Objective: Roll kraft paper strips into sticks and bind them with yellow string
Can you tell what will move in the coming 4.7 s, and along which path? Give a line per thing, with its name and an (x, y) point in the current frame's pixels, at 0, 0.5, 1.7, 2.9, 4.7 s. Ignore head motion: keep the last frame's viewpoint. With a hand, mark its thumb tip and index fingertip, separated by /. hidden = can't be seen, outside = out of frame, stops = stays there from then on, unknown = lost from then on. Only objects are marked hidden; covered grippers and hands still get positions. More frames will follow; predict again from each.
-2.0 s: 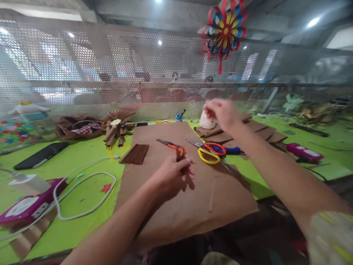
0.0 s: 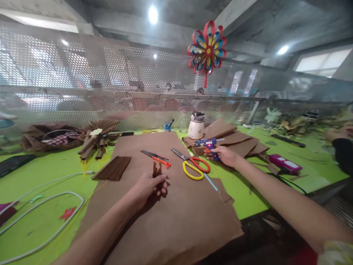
blue hot glue gun: (210, 145) (206, 136) (208, 145) (191, 166) (197, 152)
red and yellow scissors: (194, 166) (194, 166) (194, 166) (194, 166) (199, 149)
right hand: (211, 151)/(208, 149) (206, 144)/(204, 143) (205, 140)/(203, 141) (198, 173)/(192, 156) (202, 155)/(199, 148)

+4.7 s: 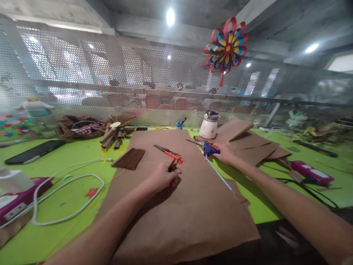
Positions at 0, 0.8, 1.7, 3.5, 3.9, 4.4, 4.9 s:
small folded kraft paper strip: (173, 166) (177, 165) hidden (184, 161) (187, 154) (198, 137) hidden
pleated kraft paper bundle: (129, 158) (129, 158) (132, 161) (136, 148) (159, 149) (182, 172) (181, 176)
left hand: (182, 170)/(180, 177) (187, 177)/(190, 164) (134, 147)/(130, 144) (139, 154)/(137, 149) (158, 156)/(162, 150) (175, 179)/(185, 169) (178, 188)/(183, 178)
right hand: (214, 153)/(211, 146) (177, 168)/(179, 172) (185, 162)/(185, 154) (190, 164)/(186, 158) (188, 156)/(189, 154) (199, 138)/(200, 136) (194, 133)/(195, 130)

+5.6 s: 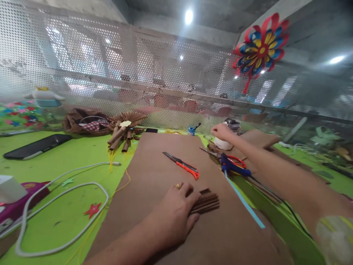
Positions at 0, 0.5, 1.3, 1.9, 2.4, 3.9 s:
pleated kraft paper bundle: (204, 202) (208, 182) (207, 204) (207, 217) (205, 231) (107, 184)
left hand: (199, 217)/(203, 203) (197, 196)/(204, 177) (199, 193)/(199, 178) (204, 196)/(200, 198) (207, 204)/(223, 231) (121, 186)/(120, 178)
right hand: (210, 132)/(210, 130) (220, 168)/(210, 174) (216, 185)/(211, 184) (213, 187)/(206, 180) (214, 190)/(204, 185) (187, 175)/(184, 170)

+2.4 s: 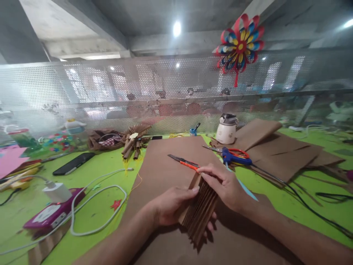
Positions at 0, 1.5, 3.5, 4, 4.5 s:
pleated kraft paper bundle: (200, 208) (124, 184) hidden (49, 242) (36, 252)
large kraft paper sheet: (182, 199) (182, 199) (192, 198) (194, 219) (196, 222)
left hand: (200, 188)/(215, 208) (135, 185)/(134, 178) unknown
right hand: (205, 177)/(198, 174) (189, 171)/(187, 167) (283, 219)/(266, 203) (314, 217)/(325, 231) (293, 203)/(281, 202)

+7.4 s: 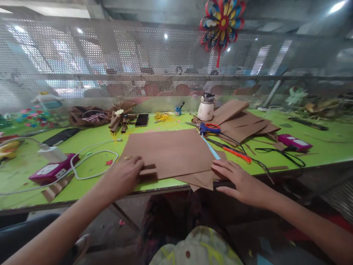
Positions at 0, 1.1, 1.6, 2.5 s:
pleated kraft paper bundle: (146, 172) hidden (165, 141) (162, 146)
large kraft paper sheet: (168, 153) (164, 155) (163, 158) (163, 158)
right hand: (221, 187)/(212, 167) (189, 167)/(183, 155) (190, 166)/(183, 156) (157, 129)/(160, 135)

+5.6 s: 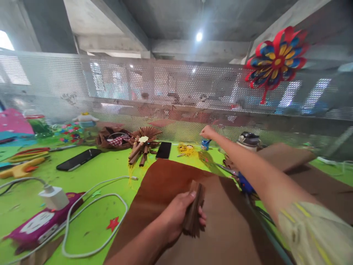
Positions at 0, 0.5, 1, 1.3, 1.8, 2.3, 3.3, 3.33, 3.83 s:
pleated kraft paper bundle: (194, 209) (194, 210) (194, 211) (195, 209) (196, 206) (199, 205) (201, 204) (200, 204) (197, 207)
piece of yellow string: hidden hidden (199, 134) (204, 131) (204, 174) (198, 200) (204, 188) (203, 188) (202, 198)
left hand: (197, 191)/(200, 203) (196, 192)/(200, 204) (197, 191)/(201, 204) (197, 192)/(203, 202) (198, 195)/(206, 202) (200, 196)/(207, 205) (206, 188)/(210, 198) (207, 190)/(210, 199) (208, 197)/(202, 194)

